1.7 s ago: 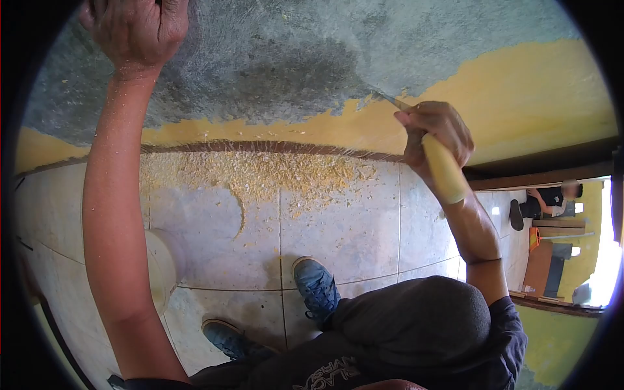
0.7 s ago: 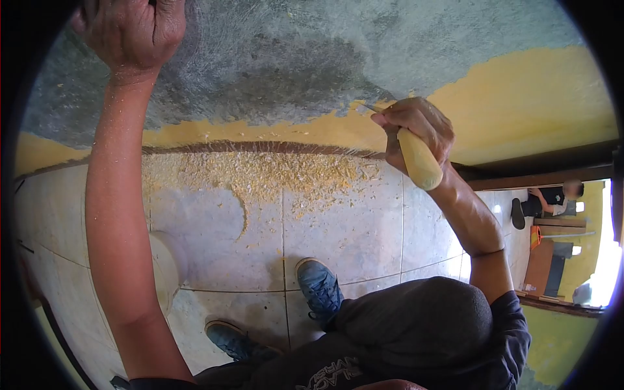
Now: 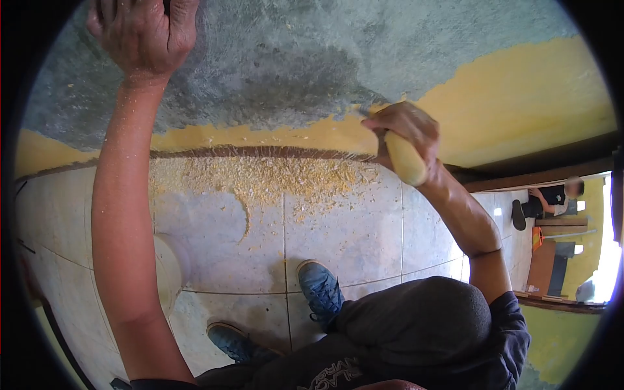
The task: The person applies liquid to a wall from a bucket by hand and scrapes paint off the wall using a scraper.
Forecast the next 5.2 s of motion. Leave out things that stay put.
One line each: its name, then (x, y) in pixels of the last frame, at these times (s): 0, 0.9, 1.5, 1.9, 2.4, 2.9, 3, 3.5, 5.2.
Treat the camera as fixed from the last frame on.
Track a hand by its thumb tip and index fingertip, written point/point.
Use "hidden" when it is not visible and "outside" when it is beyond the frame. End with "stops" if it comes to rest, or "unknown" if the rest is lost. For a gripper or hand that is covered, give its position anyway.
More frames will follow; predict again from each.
paint scraper with yellow wooden handle: (394, 142) (414, 140) (422, 140) (379, 145) (382, 145) (375, 150) (340, 148) (395, 187) (308, 105)
right hand: (375, 122)/(375, 119) (380, 123)/(383, 119) (386, 123)/(390, 123) (357, 132)/(362, 129) (357, 141)/(365, 134) (347, 142)/(353, 129) (340, 150)/(341, 138) (375, 180)/(384, 177) (382, 62)/(381, 31)

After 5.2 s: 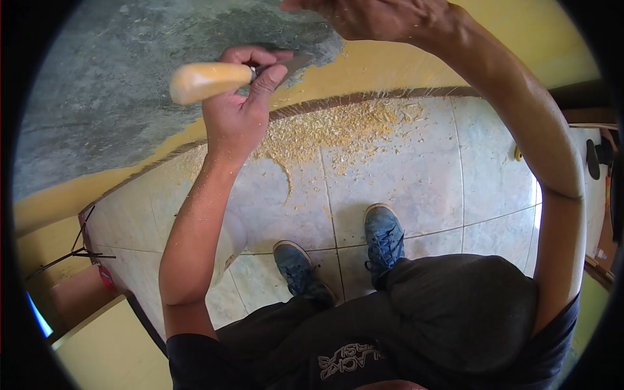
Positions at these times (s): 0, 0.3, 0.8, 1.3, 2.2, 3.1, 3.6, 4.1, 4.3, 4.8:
paint scraper with yellow wooden handle: (244, 74) (272, 99) (262, 81) (272, 98) (247, 79) (228, 85) (243, 99) (241, 95) (251, 93) (272, 107)
left hand: (281, 68)/(267, 63) (281, 73)/(288, 76) (280, 74)/(282, 70) (285, 80)/(287, 77) (283, 77)/(254, 67) (265, 79)/(230, 68) (266, 88)/(246, 81) (259, 79)/(244, 76) (274, 80)/(248, 79) (276, 93)/(269, 91)

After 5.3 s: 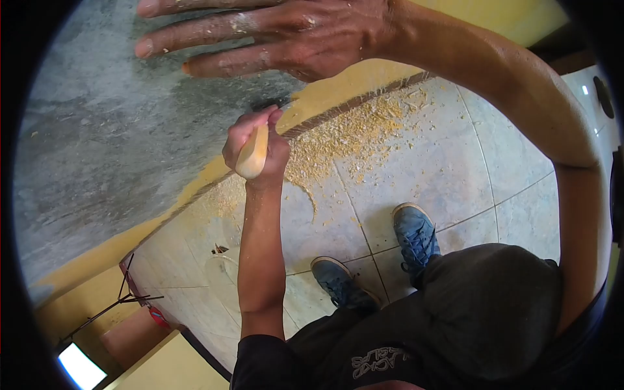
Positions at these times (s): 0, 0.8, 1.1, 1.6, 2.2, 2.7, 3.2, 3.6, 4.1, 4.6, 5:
paint scraper with yellow wooden handle: (259, 138) (245, 154) (262, 146) (259, 158) (267, 147) (253, 151) (248, 152) (251, 167) (247, 159) (255, 158) (254, 159)
left hand: (265, 119)/(255, 119) (264, 121)/(250, 126) (259, 135)/(246, 138) (266, 134)/(255, 139) (265, 131)/(263, 128) (255, 136)/(242, 137) (253, 139)/(241, 141) (248, 147)/(247, 152) (252, 141)/(244, 145) stops
right hand: (242, 92)/(197, 81) (249, 83)/(206, 76) (247, 85)/(205, 70) (239, 89)/(195, 75) (236, 80)/(192, 77) (239, 78)/(196, 76) (251, 69)/(208, 66) (245, 72)/(203, 76) (262, 66)/(225, 69) (260, 69)/(225, 72) (248, 78)/(213, 81)

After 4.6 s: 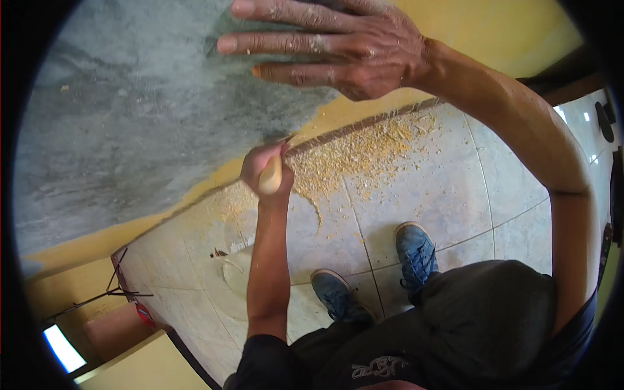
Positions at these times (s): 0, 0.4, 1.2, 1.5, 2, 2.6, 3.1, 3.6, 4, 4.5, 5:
paint scraper with yellow wooden handle: (274, 164) (271, 166) (268, 166) (265, 164) (267, 168) (276, 156) (285, 143) (300, 145) (291, 158) (283, 154) (295, 146)
left hand: (272, 150)/(272, 149) (271, 151)/(267, 150) (271, 148)/(267, 154) (272, 151)/(270, 151) (265, 151)/(260, 152) (281, 138)/(275, 137) (295, 125)/(286, 126) (302, 131)/(297, 130) (302, 128)/(290, 136) (298, 128)/(287, 131) (303, 123)/(296, 124)
right hand: (303, 79)/(268, 75) (290, 85)/(257, 81) (307, 88)/(269, 80) (316, 91)/(281, 84) (319, 89)/(279, 80) (311, 97)/(278, 83) (292, 77)/(243, 70) (290, 55)/(242, 57) (309, 54)/(256, 44) (301, 65)/(254, 66) (288, 71)/(240, 69)

